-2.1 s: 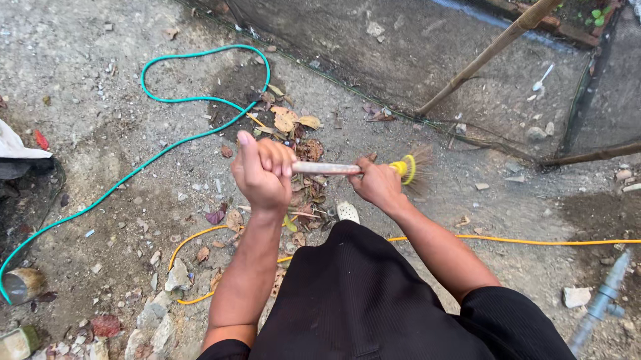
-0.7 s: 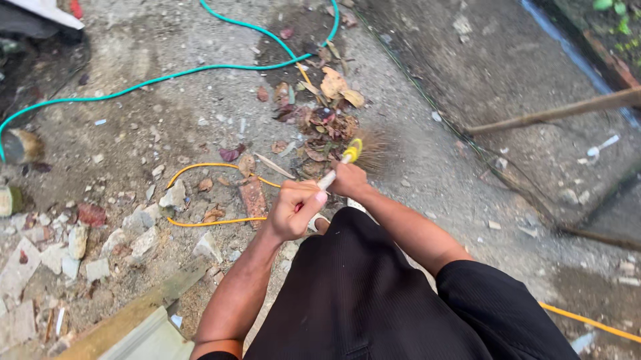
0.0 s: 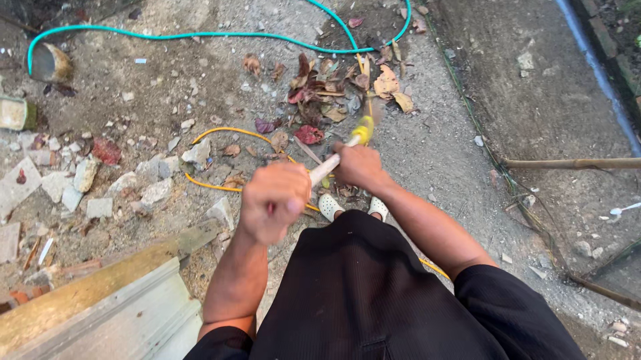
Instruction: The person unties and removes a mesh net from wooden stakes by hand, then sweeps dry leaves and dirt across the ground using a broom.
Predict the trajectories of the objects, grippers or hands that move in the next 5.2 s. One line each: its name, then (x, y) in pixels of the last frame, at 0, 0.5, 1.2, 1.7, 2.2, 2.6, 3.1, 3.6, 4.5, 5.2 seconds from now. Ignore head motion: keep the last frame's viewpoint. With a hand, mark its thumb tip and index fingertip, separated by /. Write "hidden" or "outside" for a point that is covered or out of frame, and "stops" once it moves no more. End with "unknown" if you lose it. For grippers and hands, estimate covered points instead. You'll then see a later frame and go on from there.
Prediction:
stick broom with yellow collar and red-capped handle: (335, 160) (280, 164) (242, 22) outside outside outside outside outside outside outside
left hand: (298, 204)/(279, 213) (287, 218)/(263, 230) (217, 69)/(202, 87) outside (101, 14)/(125, 8) (42, 40)/(65, 33) outside outside outside outside
right hand: (331, 165)/(336, 156) (279, 164)/(287, 158) (262, 43)/(260, 33) outside outside outside outside outside outside outside

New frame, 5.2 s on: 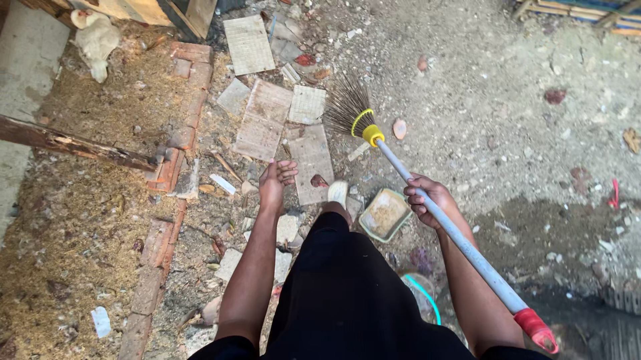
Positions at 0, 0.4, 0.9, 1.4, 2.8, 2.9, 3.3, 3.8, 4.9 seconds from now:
stick broom with yellow collar and red-capped handle: (425, 196) (407, 81) outside outside outside outside outside outside outside
left hand: (271, 160)/(289, 163) (270, 71)/(286, 75) outside outside outside outside outside outside outside
right hand: (412, 180)/(410, 177) (397, 69)/(390, 69) outside outside outside outside outside outside outside

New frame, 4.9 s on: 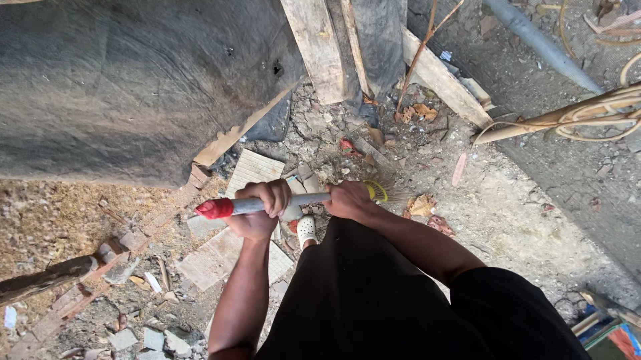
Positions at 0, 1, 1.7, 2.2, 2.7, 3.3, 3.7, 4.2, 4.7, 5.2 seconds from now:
stick broom with yellow collar and red-capped handle: (312, 198) (331, 182) (355, 184) (370, 194) (363, 202) (355, 264) (370, 340) (386, 296) (487, 339) (494, 243)
left hand: (207, 211)/(266, 212) (220, 223)/(287, 226) (247, 280)/(304, 241) (342, 198)/(344, 224) (347, 237)/(335, 257) (365, 340)/(353, 357) outside (405, 350)/outside outside (550, 282)/(545, 313)
right hand: (326, 198)/(329, 192) (347, 173)/(348, 167) (361, 182)/(365, 179) (367, 190)/(372, 181) (365, 198)/(366, 193) (352, 250)/(348, 232) (371, 308)/(367, 300) (377, 282)/(374, 276) (428, 306)/(443, 304) (458, 244)/(460, 242)

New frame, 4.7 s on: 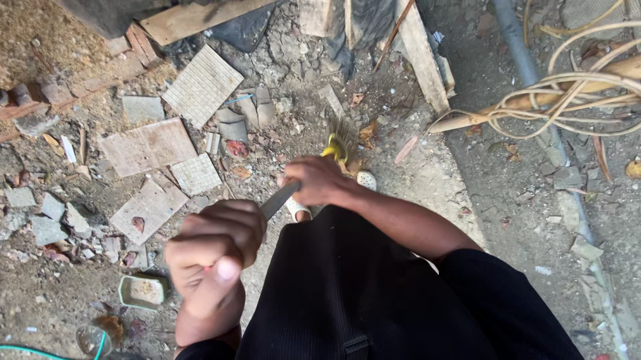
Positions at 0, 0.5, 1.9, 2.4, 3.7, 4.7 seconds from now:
stick broom with yellow collar and red-capped handle: (294, 186) (366, 154) (411, 139) (419, 136) (338, 237) (322, 345)
left hand: (231, 261)/(222, 272) (375, 165)/(362, 194) (429, 178)/(401, 197) (436, 206)/(400, 202) outside outside
right hand: (283, 188)/(298, 191) (347, 165)/(351, 166) (382, 149)/(391, 148) (387, 132)/(394, 140) (303, 236)/(323, 232) (317, 304)/(312, 300)

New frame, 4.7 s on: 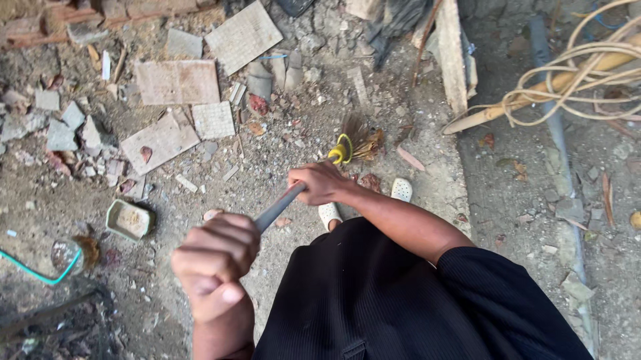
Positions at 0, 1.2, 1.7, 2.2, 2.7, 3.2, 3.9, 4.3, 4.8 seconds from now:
stick broom with yellow collar and red-capped handle: (299, 186) (447, 105) (426, 129) (435, 139) (403, 160) (359, 193) (340, 188) (306, 227) (403, 209)
left hand: (231, 297)/(224, 286) (471, 130)/(452, 151) (446, 120)/(428, 143) (454, 142)/(447, 169) (458, 228)/(421, 245) (385, 212)/(366, 231) (327, 215)/(314, 240) (347, 270)/(329, 287) (433, 357)/(408, 334)
right hand: (301, 195)/(296, 190) (420, 125)/(421, 126) (404, 148)/(404, 150) (410, 155)/(413, 156) (360, 182)/(368, 177) (342, 199)/(342, 194) (335, 187)/(339, 181) (311, 219)/(309, 209) (387, 175)/(378, 165)

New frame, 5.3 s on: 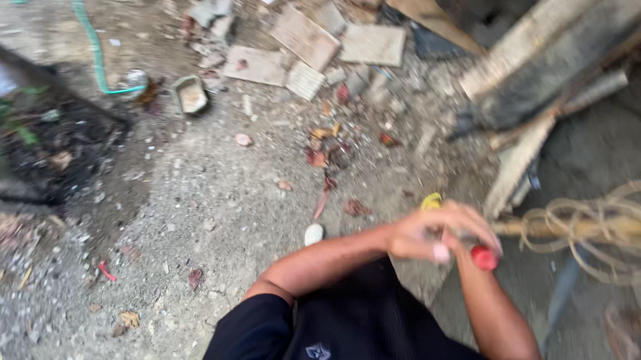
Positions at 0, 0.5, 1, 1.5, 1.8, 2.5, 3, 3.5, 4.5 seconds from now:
stick broom with yellow collar and red-capped handle: (453, 230) (462, 296) (377, 279) (434, 271) (393, 238) (475, 218) (430, 172) (479, 153) (461, 75)
left hand: (447, 253)/(475, 244) (323, 137)/(338, 150) (302, 129)/(310, 140) (285, 130)/(291, 138) (279, 141)/(284, 148) (302, 125)/(308, 131) (324, 122)/(329, 126) (330, 110)/(336, 114) (305, 83)/(311, 85)
right hand: (443, 209)/(437, 208) (454, 278)/(450, 272) (370, 256)/(368, 257) (425, 248)/(425, 252) (386, 223)/(387, 225) (456, 200)/(456, 203) (420, 160)/(419, 160) (461, 143)/(461, 147) (434, 69)/(430, 72)

